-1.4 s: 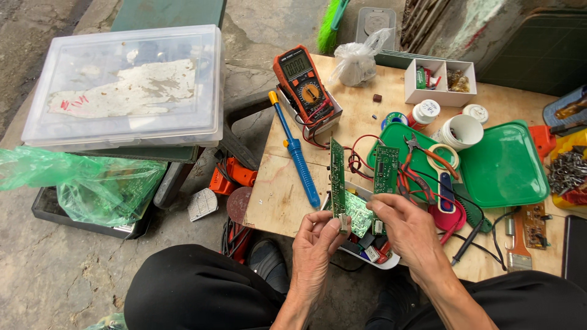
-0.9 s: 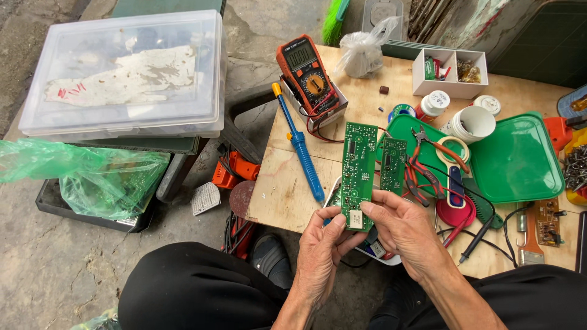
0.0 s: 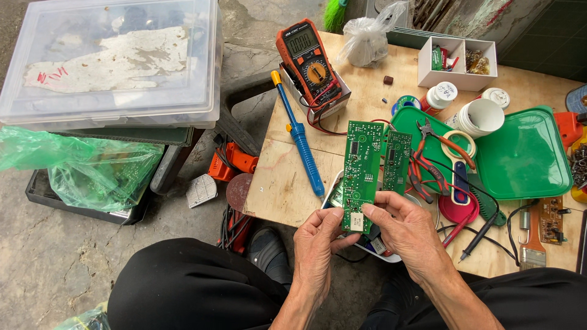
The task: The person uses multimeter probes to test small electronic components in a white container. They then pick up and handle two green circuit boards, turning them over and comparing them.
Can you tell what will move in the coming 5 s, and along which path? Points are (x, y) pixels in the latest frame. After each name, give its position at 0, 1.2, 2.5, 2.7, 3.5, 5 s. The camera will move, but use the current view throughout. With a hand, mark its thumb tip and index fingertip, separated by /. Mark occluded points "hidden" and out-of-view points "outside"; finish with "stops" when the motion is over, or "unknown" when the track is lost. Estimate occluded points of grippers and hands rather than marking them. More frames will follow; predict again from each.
green circuit board with white connector: (361, 176) (371, 175) (376, 174) (393, 175) (394, 179) (371, 177)
left hand: (339, 210)/(344, 214) (350, 221)/(349, 213) (359, 226)/(358, 217) (367, 233)/(363, 217) (372, 236)/(359, 215) (352, 229)/(350, 220)

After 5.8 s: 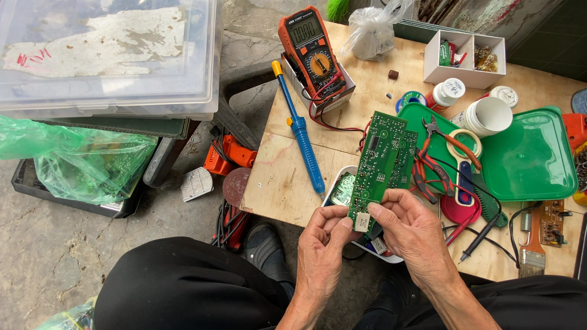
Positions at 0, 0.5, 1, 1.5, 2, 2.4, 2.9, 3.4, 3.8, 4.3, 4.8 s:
green circuit board with white connector: (377, 171) (375, 174) (371, 175) (368, 174) (384, 170) (385, 170) (389, 169) (389, 170) (383, 171) (377, 174) (376, 174)
left hand: (348, 220)/(349, 212) (347, 221)/(351, 211) (348, 221)/(351, 211) (360, 225)/(357, 211) (344, 217)/(346, 205) (347, 221)/(344, 204) (348, 225)/(345, 208) (348, 224)/(348, 216) (348, 226)/(349, 217) (340, 214)/(346, 208) (343, 216)/(348, 209)

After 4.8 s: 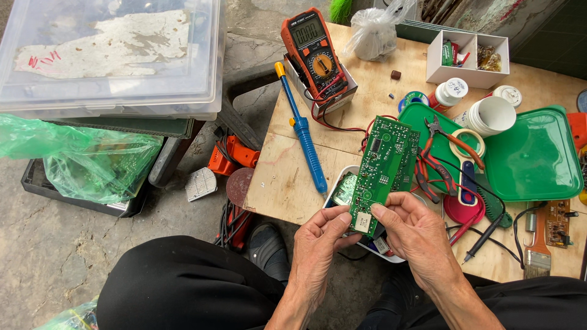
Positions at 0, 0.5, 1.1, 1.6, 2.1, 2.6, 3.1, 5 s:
green circuit board with white connector: (380, 174) (377, 176) (380, 172) (383, 175) (386, 174) (388, 176) (391, 178) (395, 188)
small red capacitor: hidden hidden hidden hidden (426, 221) (447, 200) (552, 179) hidden
right hand: (376, 208)/(375, 206) (375, 207)/(376, 206) (375, 207)/(375, 204) (370, 210)/(370, 211) (433, 231)/(427, 210) (460, 206)/(449, 193) (566, 161)/(542, 159) outside/(571, 174)

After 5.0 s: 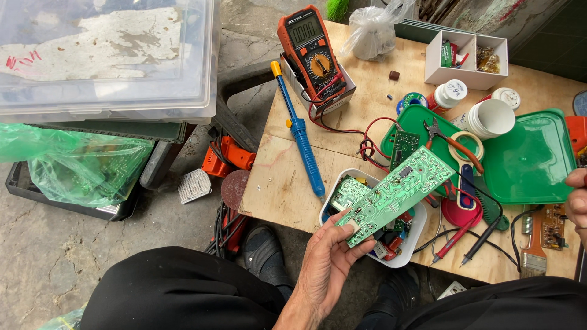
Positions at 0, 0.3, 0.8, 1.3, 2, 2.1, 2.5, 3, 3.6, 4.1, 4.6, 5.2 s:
green circuit board with white connector: (394, 194) (396, 194) (393, 194) (395, 194) (393, 192) (393, 192) (393, 193) (386, 194) (385, 190) (383, 189) (353, 181) (342, 179)
small red capacitor: hidden (564, 183) (561, 170) (558, 169) (554, 170) (547, 170) (470, 193) (424, 204) (416, 208) (416, 207) (478, 187) (463, 196)
left hand: (352, 225)/(352, 210) (354, 227)/(353, 211) (355, 229)/(353, 210) (356, 231)/(354, 211) (355, 230)/(352, 210) (355, 230)/(352, 210) (360, 231)/(355, 212) (363, 234)/(358, 213) (366, 236)/(359, 213) (365, 236)/(358, 214) (347, 226)/(334, 208) (340, 224)/(328, 205)
right hand: outside/(565, 177) (570, 165)/(547, 174) (559, 172)/(554, 153) (557, 173)/(562, 146) (549, 176)/(547, 149) (544, 178)/(540, 151) (466, 205)/(463, 177) (419, 213)/(409, 194) (411, 218)/(408, 199) (412, 216)/(412, 200) (475, 193)/(476, 177) (458, 198)/(461, 189)

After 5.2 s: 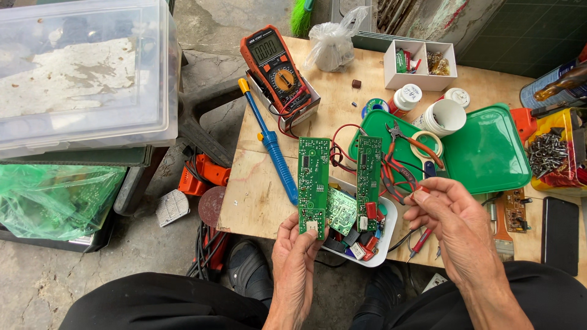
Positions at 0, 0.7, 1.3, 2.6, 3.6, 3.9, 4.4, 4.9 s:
green circuit board with white connector: (313, 186) (312, 187) (311, 187) (323, 196) (321, 190) stops
green circuit board with red capacitor: (368, 181) (368, 184) (365, 182) (373, 165) (389, 156) (388, 166) (365, 185) (355, 191)
small red capacitor: (421, 192) hidden hidden (396, 225) (399, 222) (400, 224) hidden hidden
left hand: (312, 230)/(301, 213) (312, 230)/(301, 213) (311, 230)/(300, 213) (334, 237)/(324, 209) (373, 223)/(364, 212) (372, 229)/(363, 218) (377, 243)/(359, 229) (384, 249)/(359, 234)
right hand: (417, 194)/(420, 185) (377, 209)/(376, 213) (368, 209)/(370, 216) (375, 216)/(379, 212) (380, 213)/(384, 209) (381, 214)/(380, 213) (379, 221)/(372, 223) (378, 223)/(364, 220)

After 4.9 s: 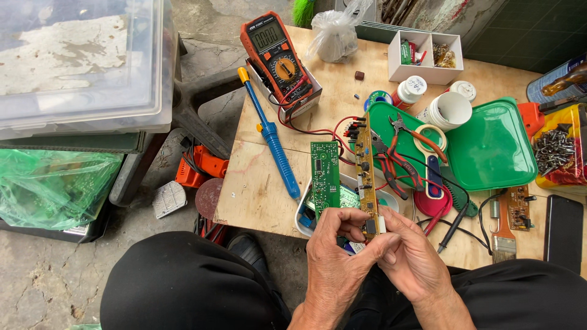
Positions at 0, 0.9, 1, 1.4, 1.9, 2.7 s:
green circuit board with red capacitor: (366, 174) (379, 167) (380, 170) (369, 168) (358, 172) (363, 170)
left hand: (392, 237)/(366, 222) (367, 223)/(359, 208) (365, 223)/(358, 208) (362, 223)/(356, 211) (357, 220)/(350, 214) (351, 218)/(356, 215)
right hand: (384, 213)/(370, 210) (379, 208)/(379, 208) (379, 210)/(378, 209) (376, 213)/(376, 212) (371, 216)/(371, 214) (376, 213)/(376, 210)

